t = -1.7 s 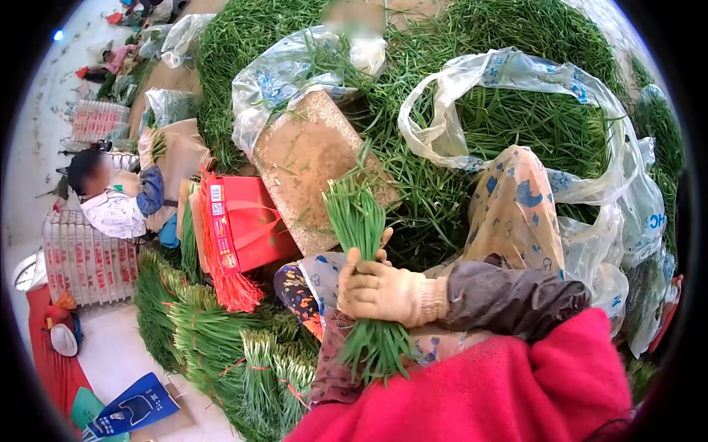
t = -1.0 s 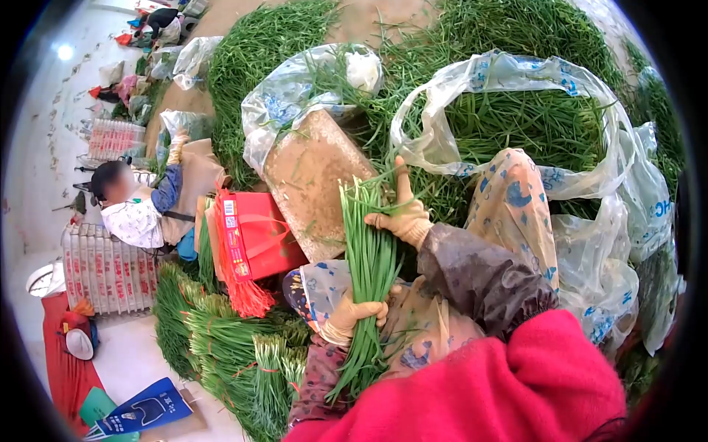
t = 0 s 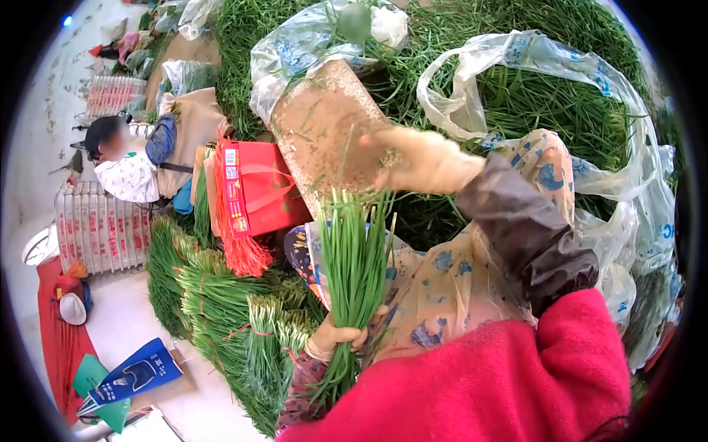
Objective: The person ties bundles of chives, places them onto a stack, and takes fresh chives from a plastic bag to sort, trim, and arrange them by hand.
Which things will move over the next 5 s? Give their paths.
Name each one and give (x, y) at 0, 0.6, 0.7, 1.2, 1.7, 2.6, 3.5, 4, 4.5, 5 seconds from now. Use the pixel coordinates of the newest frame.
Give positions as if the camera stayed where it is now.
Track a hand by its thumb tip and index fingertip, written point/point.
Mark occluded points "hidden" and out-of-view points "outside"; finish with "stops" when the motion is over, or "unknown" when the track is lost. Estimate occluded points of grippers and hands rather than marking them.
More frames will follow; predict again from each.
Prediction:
trimmed bunch of chives: (354, 287) (369, 297) (360, 298) (352, 290) (348, 275) (334, 279) (333, 278) (337, 292) (321, 284) (230, 289)
left hand: (357, 333)/(375, 303) (363, 353)/(376, 324) (358, 353)/(374, 322) (355, 347)/(369, 312) (358, 330)/(361, 298) (351, 332)/(352, 299) (352, 320)/(351, 296) (347, 335)/(355, 308) (333, 342)/(345, 308) (257, 336)/(250, 294)
right hand: (380, 182)/(377, 139) (431, 135)/(435, 130) (448, 144)/(454, 131) (420, 192)/(406, 186) (384, 213)/(369, 167) (398, 171)/(397, 167) (359, 229)/(362, 201) (441, 150)/(432, 140) (409, 243)/(388, 244) (422, 160)/(417, 154)

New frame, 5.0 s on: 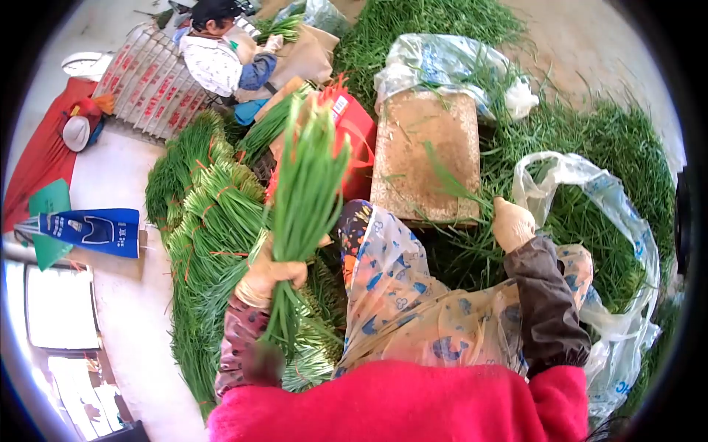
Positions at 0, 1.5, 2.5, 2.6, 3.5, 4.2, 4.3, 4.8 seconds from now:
trimmed bunch of chives: (301, 210) (383, 264) (389, 262) stops
left hand: (303, 270)/(312, 227) (348, 301)/(356, 262) (361, 297)/(362, 265) (361, 297)/(362, 265) (359, 300)/(364, 265) (356, 294)/(368, 266) stops
right hand: (499, 216)/(497, 210) (506, 193)/(498, 187) (440, 241)/(441, 229) (441, 244)/(440, 230) (451, 254)/(452, 253) (474, 241)/(469, 220) (473, 239)/(468, 223) (489, 238)/(499, 228)

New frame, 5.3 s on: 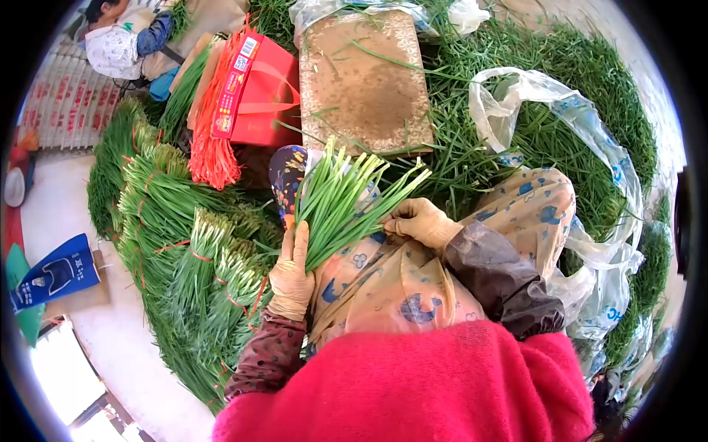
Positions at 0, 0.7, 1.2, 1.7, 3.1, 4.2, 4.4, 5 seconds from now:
trimmed bunch of chives: (335, 215) (338, 209) (349, 217) (362, 227) (389, 245) (387, 244) (392, 246) (400, 246)
left hand: (322, 257)/(302, 222) (309, 263)/(300, 221) (334, 298)/(345, 241) (368, 252)/(345, 182) (392, 276)/(391, 236) (383, 279)/(385, 242) (388, 280)/(391, 247) (395, 275)/(396, 238)
right hand: (387, 224)/(384, 223) (404, 151)/(396, 146) (378, 123)/(342, 135) (410, 127)/(368, 144) (427, 228)/(429, 172) (441, 198)/(428, 190) (445, 182)/(437, 176) (437, 236)/(401, 181)

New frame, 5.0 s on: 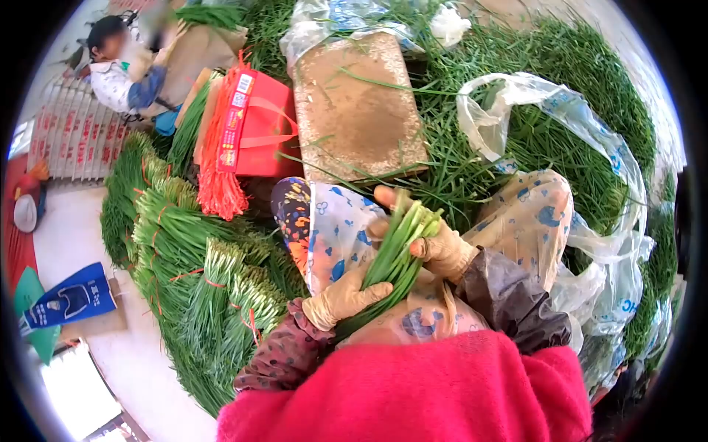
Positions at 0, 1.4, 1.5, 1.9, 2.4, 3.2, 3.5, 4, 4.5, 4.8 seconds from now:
trimmed bunch of chives: (394, 263) (524, 203) (503, 216) (440, 205) (454, 87) (480, 40) (509, 37) (516, 51) (334, 133) (410, 62)
red tie strip: hidden hidden hidden hidden hidden hidden (231, 211) (219, 211) (190, 237) (256, 171)
left hand: (392, 291)/(393, 256) (214, 198)/(208, 186) (193, 219)/(189, 211) (221, 205)/(217, 183) (283, 236)/(283, 234) (227, 226)/(222, 223) (225, 215)/(220, 216) (202, 231)/(199, 224) (144, 248)/(141, 230) (240, 95)/(253, 76)
right hand: (424, 251)/(391, 202) (490, 206)/(488, 185) (474, 217)/(468, 196) (388, 227)/(377, 214) (410, 16)/outside (462, 41)/(441, 27) (488, 35)/(467, 7) (474, 43)/(455, 14) (352, 69)/(359, 65) (438, 7)/(445, 3)

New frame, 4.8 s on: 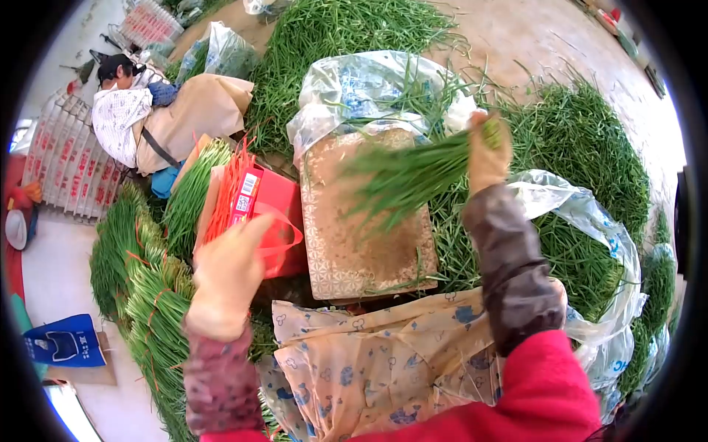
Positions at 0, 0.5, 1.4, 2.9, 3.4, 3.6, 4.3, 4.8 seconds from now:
trimmed bunch of chives: (426, 168) (467, 141) (397, 150) (406, 201) stops
untrimmed bunch of chives: hidden hidden hidden (548, 275) (525, 270) (510, 267) (499, 251) (547, 250)
red tie strip: (267, 294) (364, 205) (427, 191) stops
left hand: (253, 239)/(267, 218) (372, 167)/(363, 132) (402, 223)/(378, 201) (515, 266)/(530, 263) (490, 267)/(487, 265) (486, 269)/(484, 269) (483, 277)/(477, 269) (502, 276)/(510, 263)
right hand: (472, 120)/(479, 114) (466, 132)/(441, 118) (350, 164)/(333, 139) (553, 272)/(554, 258) (526, 260)/(521, 243) (504, 257)/(502, 239) (479, 242)/(476, 240) (546, 238)/(548, 212)

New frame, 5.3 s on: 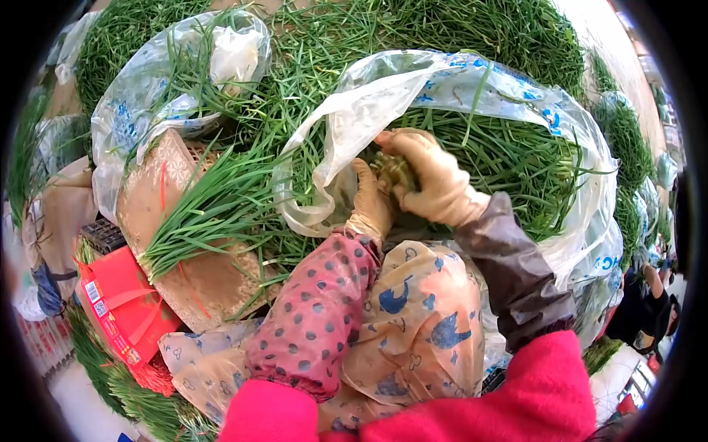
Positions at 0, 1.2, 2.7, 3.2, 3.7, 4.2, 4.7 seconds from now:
untrimmed bunch of chives: (404, 182) (467, 209) hidden outside (79, 405) (140, 339) (116, 397)
left hand: (351, 158)/(392, 156) (416, 205)/(427, 170) outside outside/(171, 419) (172, 434)/(126, 409) (181, 341)/(161, 311) (182, 393)/(143, 370)
right hand: (404, 181)/(387, 135) (452, 205)/(451, 182) unknown

